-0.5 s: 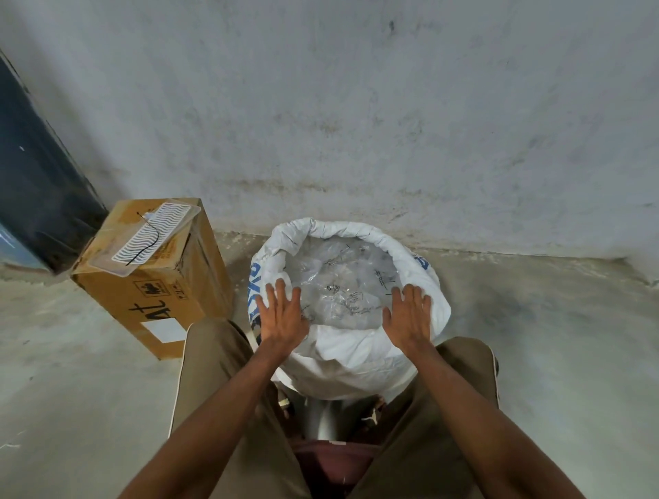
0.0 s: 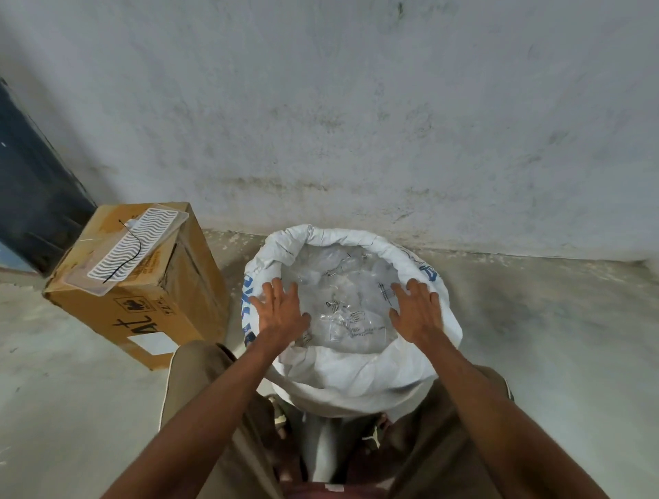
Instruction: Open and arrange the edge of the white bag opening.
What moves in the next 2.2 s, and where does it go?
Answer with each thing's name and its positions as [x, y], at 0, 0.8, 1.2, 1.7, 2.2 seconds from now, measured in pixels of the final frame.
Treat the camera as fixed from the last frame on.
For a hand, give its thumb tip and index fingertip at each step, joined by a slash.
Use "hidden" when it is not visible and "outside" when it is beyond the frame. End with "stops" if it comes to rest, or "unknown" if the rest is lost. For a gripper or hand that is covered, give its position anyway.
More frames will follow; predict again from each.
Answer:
white woven sack with blue print: [348, 319] [343, 310] [345, 301] [344, 310] [346, 320]
left hand: [308, 314]/[292, 286] [309, 254]/[312, 227] [303, 235]/[308, 220] [316, 254]/[320, 225] [341, 315]/[335, 281]
right hand: [392, 309]/[396, 286] [391, 260]/[377, 243] [395, 249]/[374, 232] [385, 266]/[377, 246] [364, 317]/[377, 290]

